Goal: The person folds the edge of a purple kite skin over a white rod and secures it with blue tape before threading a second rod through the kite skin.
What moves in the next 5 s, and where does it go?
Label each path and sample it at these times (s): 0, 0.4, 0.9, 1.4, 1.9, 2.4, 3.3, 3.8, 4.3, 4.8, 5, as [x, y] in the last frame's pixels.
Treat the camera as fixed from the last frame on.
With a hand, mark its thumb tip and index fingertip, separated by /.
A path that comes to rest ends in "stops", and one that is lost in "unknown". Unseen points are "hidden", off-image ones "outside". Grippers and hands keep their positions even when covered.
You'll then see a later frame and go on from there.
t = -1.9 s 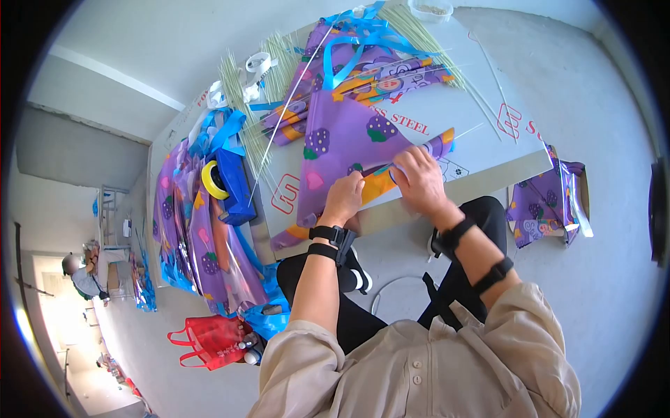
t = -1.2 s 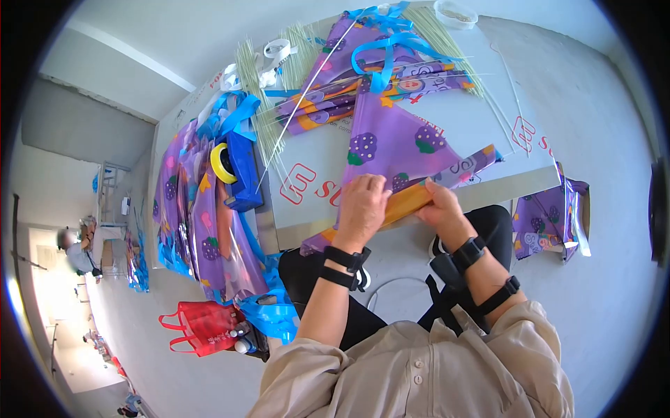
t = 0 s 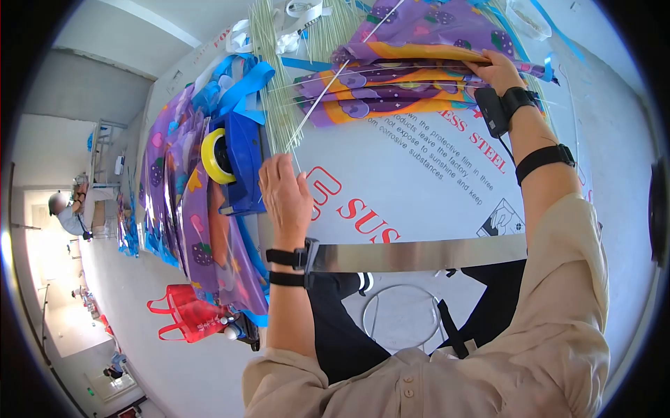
thin white rod with wider tip: [330, 84] [329, 95] [292, 125] [286, 259] [245, 290] [221, 312] [269, 228] [295, 253] [360, 404] [397, 413] [387, 413]
thin white rod: hidden hidden [299, 127] [311, 221] [270, 238] [419, 311] [301, 156] [285, 200] stops
left hand: [301, 172]/[296, 159] [287, 178]/[286, 164] [254, 219]/[257, 211] [263, 338]/[268, 336] [261, 376]/[265, 376] [251, 403]/[256, 401] [272, 374]/[278, 373] [271, 365]/[276, 365] outside outside outside
right hand: [485, 44]/[475, 48] [497, 48]/[485, 56] [437, 172]/[430, 170] [326, 193]/[318, 193] [237, 272]/[237, 273] [444, 412]/[426, 414] [293, 155]/[297, 167] [343, 29]/[300, 49] outside outside outside

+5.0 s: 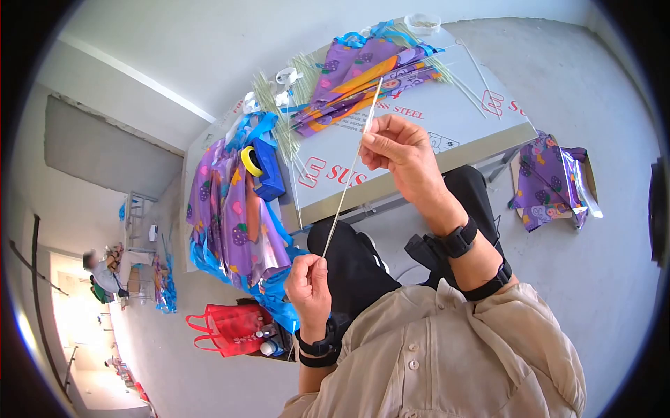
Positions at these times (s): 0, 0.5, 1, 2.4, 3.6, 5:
thin white rod with wider tip: [341, 204] [341, 219] [342, 225] [334, 228] [341, 258] [280, 229]
left hand: [322, 259]/[319, 263] [323, 264]/[320, 266] [329, 265]/[326, 265] [294, 281]/[293, 279] [323, 291]/[326, 290] [278, 333]/[281, 333]
right hand: [367, 132]/[370, 138] [374, 138]/[380, 145] [377, 137]/[382, 144] [408, 121]/[409, 129] [417, 118]/[418, 125] [282, 141]/[280, 142]

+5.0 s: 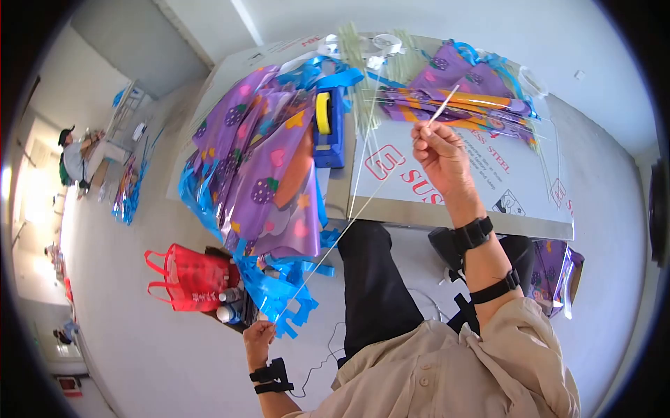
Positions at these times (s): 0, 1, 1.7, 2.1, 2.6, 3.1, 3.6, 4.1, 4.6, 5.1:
thin white rod with wider tip: [351, 222] [180, 155] hidden hidden hidden hidden hidden hidden hidden hidden
purple rabbit kite with blue tails: [283, 183] [283, 183] [283, 183] [283, 183] [283, 181] [224, 127] [499, 190] [621, 285] [585, 204] [565, 224]
left hand: [272, 327]/[275, 328] [176, 188]/[176, 187] [171, 186]/[161, 194] [236, 207]/[232, 203] [285, 155]/[269, 133] [154, 126]/[155, 113] [422, 154]/[358, 116] unknown
right hand: [426, 128]/[424, 128] [404, 192]/[403, 190] [402, 191]/[402, 190] [404, 198]/[404, 192] [435, 228]/[432, 222] [430, 215]/[432, 194] unknown

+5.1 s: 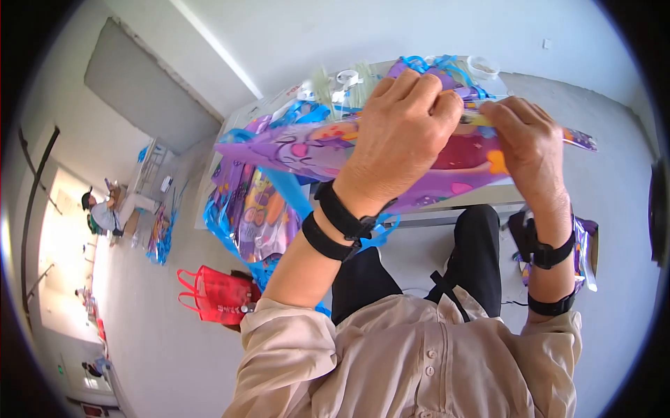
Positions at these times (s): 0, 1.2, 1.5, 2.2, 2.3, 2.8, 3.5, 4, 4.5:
purple rabbit kite with blue tails: [440, 157] [420, 216] [427, 223] [421, 226] [427, 226] [413, 190] [347, 125] [330, 103] [321, 97]
left hand: [425, 110]/[432, 107] [315, 206]/[328, 200] [308, 190]/[326, 189] [302, 193]/[298, 185] [381, 201]/[382, 189] [372, 179]/[368, 177] [273, 93]/[270, 83] [257, 93]/[254, 83] [249, 96]/[245, 87]
right hand: [503, 127]/[495, 107] [506, 216]/[504, 208] [513, 216]/[508, 206] [498, 211]/[496, 204] [489, 211]/[485, 203] [486, 201]/[507, 168] [430, 184]/[441, 185] [431, 153]/[448, 135] [419, 154]/[431, 142]

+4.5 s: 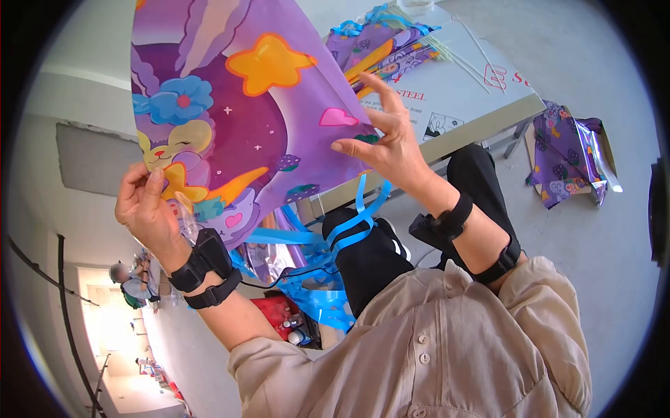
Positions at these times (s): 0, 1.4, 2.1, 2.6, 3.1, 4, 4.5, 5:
purple rabbit kite with blue tails: [236, 120] outside [368, 94] [361, 127] [356, 149] [364, 133] [383, 136] [364, 134]
left hand: [154, 171]/[148, 165] outside unknown

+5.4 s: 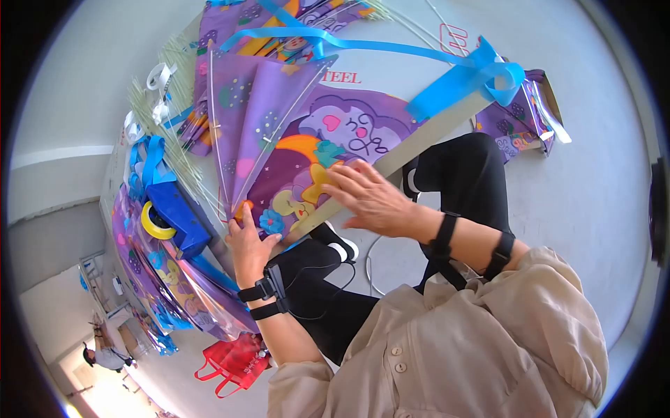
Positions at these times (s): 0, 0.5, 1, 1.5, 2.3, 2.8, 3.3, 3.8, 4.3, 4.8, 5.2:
purple rabbit kite with blue tails: [293, 141] [300, 141] [301, 120] [295, 134] [315, 127] [330, 122] [299, 135] [285, 145] [283, 148] [288, 144] [289, 148]
left hand: [274, 239]/[244, 204] [247, 229]/[229, 216] [326, 143]/[318, 116] [228, 126]/[220, 130] [479, 95]/[455, 66] [461, 57]/[455, 50] [234, 200]/[237, 190] [197, 293]/[205, 293] [343, 176]/[327, 161] [311, 190]/[303, 196] [316, 192]/[304, 197]
right hand: [344, 223]/[326, 185] [396, 174]/[408, 125] [399, 178]/[409, 127] [415, 158]/[410, 126] [406, 160]/[397, 138] [433, 143]/[417, 123] [414, 163]/[409, 132] [415, 162]/[408, 133] [415, 169]/[407, 134] [420, 172]/[406, 131] [411, 153]/[407, 123]

